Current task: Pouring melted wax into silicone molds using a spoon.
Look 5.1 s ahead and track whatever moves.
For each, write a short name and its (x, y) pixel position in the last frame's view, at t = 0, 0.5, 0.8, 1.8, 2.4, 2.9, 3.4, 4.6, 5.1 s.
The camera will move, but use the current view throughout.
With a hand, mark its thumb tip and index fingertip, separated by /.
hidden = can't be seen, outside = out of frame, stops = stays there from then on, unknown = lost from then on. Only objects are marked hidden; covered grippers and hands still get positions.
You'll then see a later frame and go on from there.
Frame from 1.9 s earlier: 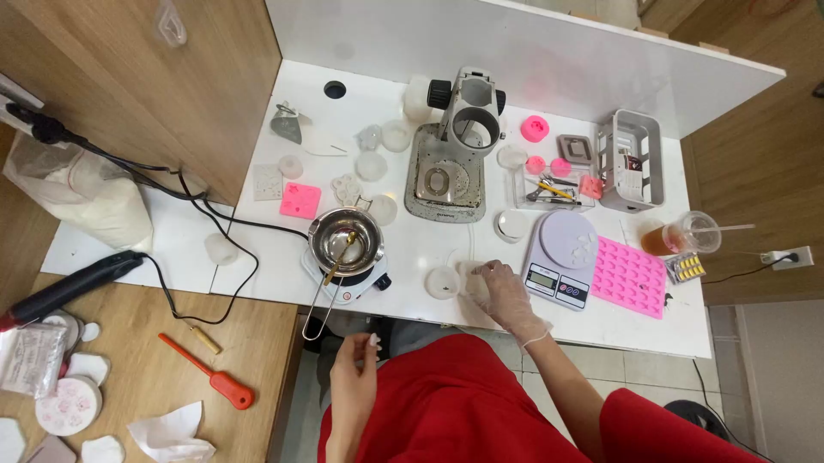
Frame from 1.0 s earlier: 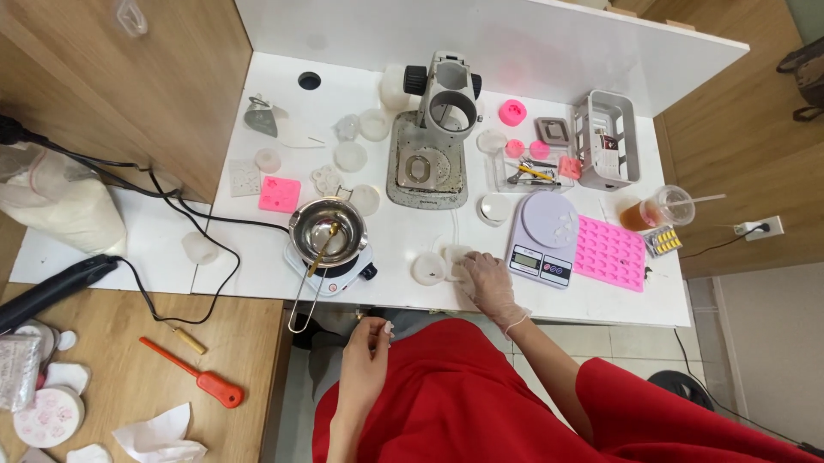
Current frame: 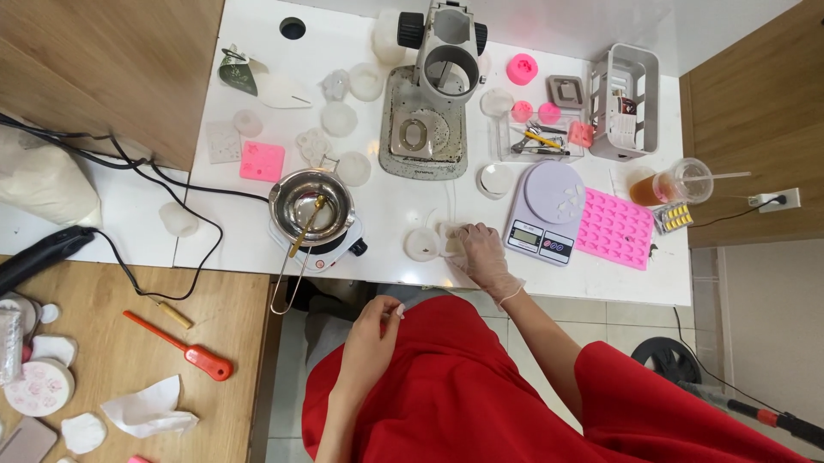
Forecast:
round translucent silicone mold: (422, 244) (422, 244) (422, 244) (422, 244) (422, 244) (422, 244) (422, 244) (422, 244) (419, 209)
left hand: (399, 315)/(401, 311) (401, 314)/(403, 310) (403, 314)/(403, 310) (398, 316)/(401, 309) (398, 316)/(401, 311) (405, 318)/(406, 315) (410, 289)/(402, 276) (417, 263)/(412, 256) (430, 224)/(415, 205)
right hand: (453, 256)/(453, 234) (450, 256)/(454, 239) (449, 255)/(453, 243) (456, 267)/(457, 254) (452, 264)/(457, 254) (435, 260)/(432, 246) (436, 257)/(427, 241) (438, 239)/(433, 228) (435, 211)/(430, 204)

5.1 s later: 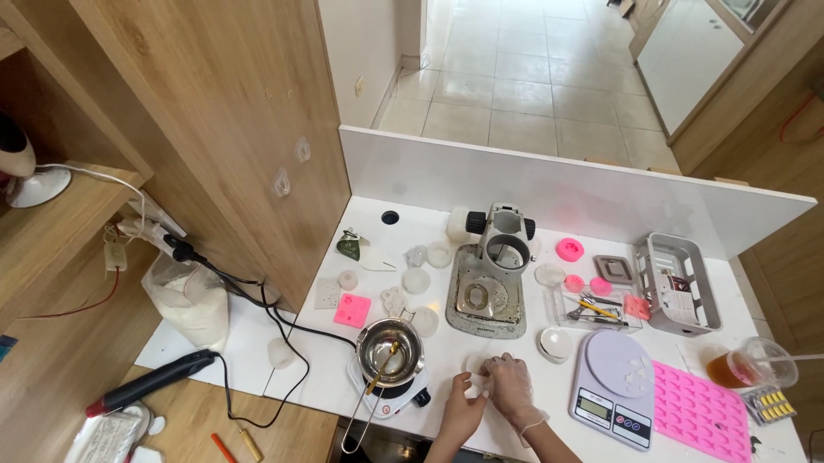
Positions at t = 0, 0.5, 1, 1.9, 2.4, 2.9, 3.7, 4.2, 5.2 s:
white multi-cavity silicone mold: (394, 301) (394, 301) (394, 301) (394, 301) (394, 301) (394, 301) (394, 301) (374, 310) (327, 389)
translucent silicone mold with wick: (503, 401) (501, 400) (499, 399) (500, 380) (493, 368) (479, 375) (447, 355) (447, 355) hidden
left hand: (485, 397)/(469, 375) (477, 416)/(468, 403) (462, 416)/(457, 404) (464, 410)/(462, 403) (456, 419)/(457, 412) outside outside/(379, 443) (361, 458)/(350, 437) (314, 442)/(286, 385)
right hand: (489, 383)/(484, 375) (496, 390)/(496, 368) (500, 424)/(498, 413) (510, 396)/(507, 394) (505, 384)/(502, 379) (494, 385)/(491, 367) (382, 311)/(367, 283) (375, 324)/(369, 296) (332, 333)/(327, 331)

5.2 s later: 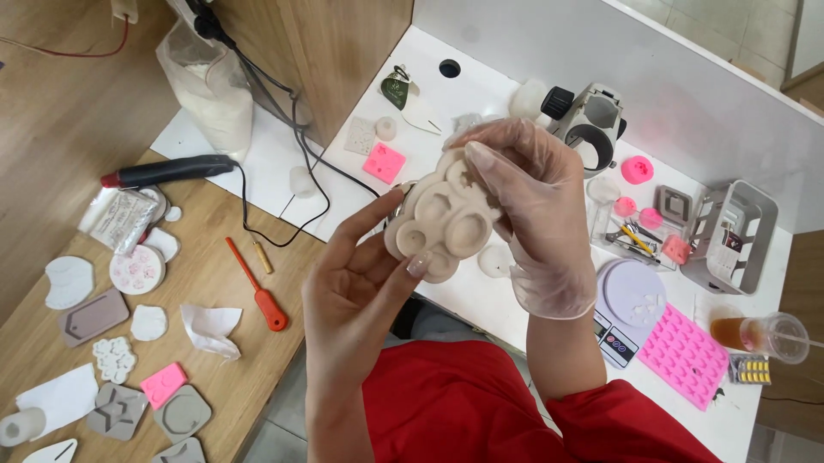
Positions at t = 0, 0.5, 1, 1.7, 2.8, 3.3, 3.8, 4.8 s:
white multi-cavity silicone mold: (444, 216) (449, 234) (369, 192) (363, 184) (344, 207) (345, 226) (347, 242) (404, 250)
long gold spoon: hidden hidden hidden hidden (461, 177) (454, 194) (459, 186) (461, 197)
left hand: (423, 265)/(395, 195) (455, 300)/(414, 198) (393, 234)/(343, 183) (392, 221)/(336, 178) (369, 234)/(320, 204) (363, 250)/(331, 224) (353, 256)/(351, 240) (409, 261)/(404, 259)
right hand: (474, 153)/(466, 148) (462, 158)/(446, 164) (497, 212)/(487, 209) (427, 204)/(417, 196) (445, 189)/(450, 195) (462, 184)/(460, 185) (479, 179)/(470, 178) (490, 185)/(476, 192)

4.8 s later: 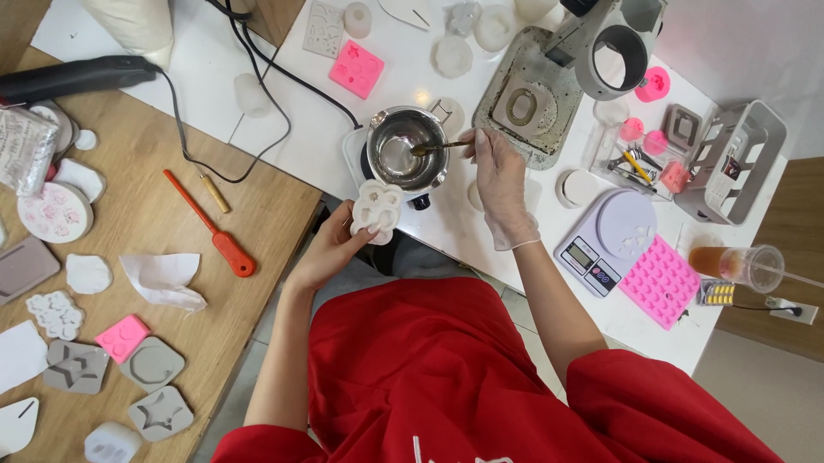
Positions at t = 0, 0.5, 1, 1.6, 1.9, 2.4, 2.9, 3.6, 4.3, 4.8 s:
white multi-cavity silicone mold: (376, 211) (388, 215) (392, 217) (383, 213) (377, 204) (363, 181) (349, 145) (362, 153) (375, 162) (360, 169)
long gold spoon: (445, 145) (451, 150) (445, 163) (452, 145) (459, 141) (465, 139) (469, 138) (472, 141) stops
left hand: (382, 225)/(376, 222) (388, 227)/(372, 231) (391, 229)/(377, 233) (379, 222)/(373, 227) (364, 205)/(368, 218) (343, 184)/(356, 187) (361, 168)/(356, 157) (353, 169)/(352, 158) (358, 171)/(362, 157) (343, 182)/(347, 166)
right hand: (482, 132)/(463, 139) (488, 129)/(471, 139) (484, 143)/(467, 154) (503, 127)/(485, 137) (513, 122)/(492, 131) (517, 121)/(498, 130) (523, 121)/(505, 130) (526, 123)/(509, 132) stops

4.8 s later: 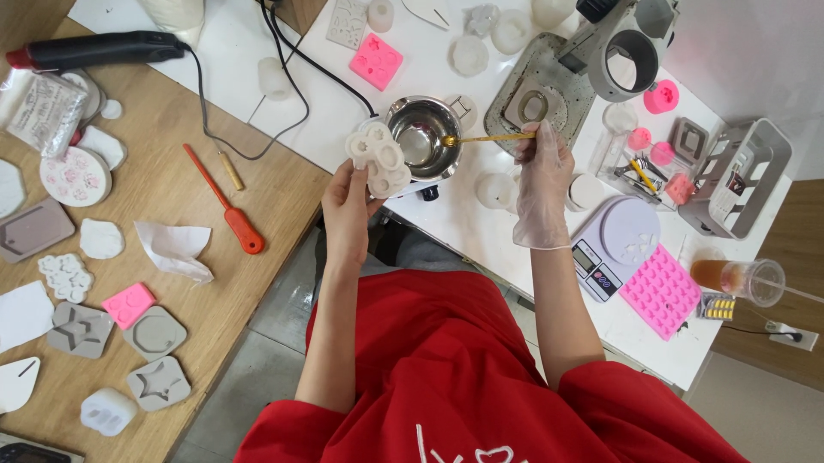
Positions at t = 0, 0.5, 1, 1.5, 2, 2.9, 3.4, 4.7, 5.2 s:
white multi-cavity silicone mold: (379, 158) (389, 148) (386, 158) (380, 154) (393, 145) (406, 150) stops
long gold spoon: (492, 138) (493, 137) (491, 138) (491, 138) (491, 138) (483, 136) (482, 134) (477, 132) (476, 132)
left hand: (361, 169)/(365, 155) (396, 180)/(379, 145) (360, 155)/(366, 166) (358, 159)/(363, 169) (385, 166)/(372, 155) (412, 172)/(394, 180) (422, 170)/(399, 178) stops
right hand: (546, 123)/(528, 131) (549, 122)/(530, 131) (550, 121)/(530, 131) (549, 120)/(529, 130) (548, 121)/(529, 131) (542, 117)/(522, 128) (546, 113)/(524, 125) (544, 105)/(520, 121) (539, 104)/(514, 119)

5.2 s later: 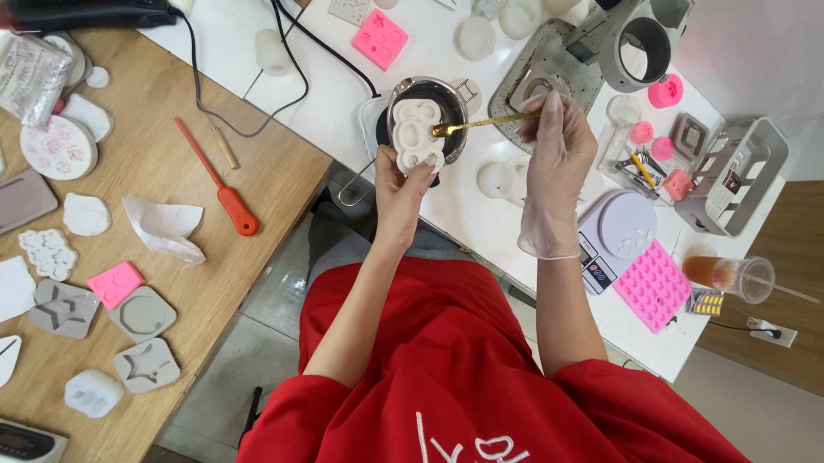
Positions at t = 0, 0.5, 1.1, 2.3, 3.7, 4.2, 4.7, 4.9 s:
long gold spoon: (488, 122) (483, 122) (472, 138) (463, 145) (466, 139) (470, 137) (465, 145) (464, 146)
right hand: (555, 96)/(527, 111) (540, 101)/(512, 115) (489, 129)/(473, 142) (471, 133)/(461, 152) (484, 120)/(474, 138) (489, 116)/(470, 139) (476, 131)/(460, 147) (474, 133)/(458, 146)

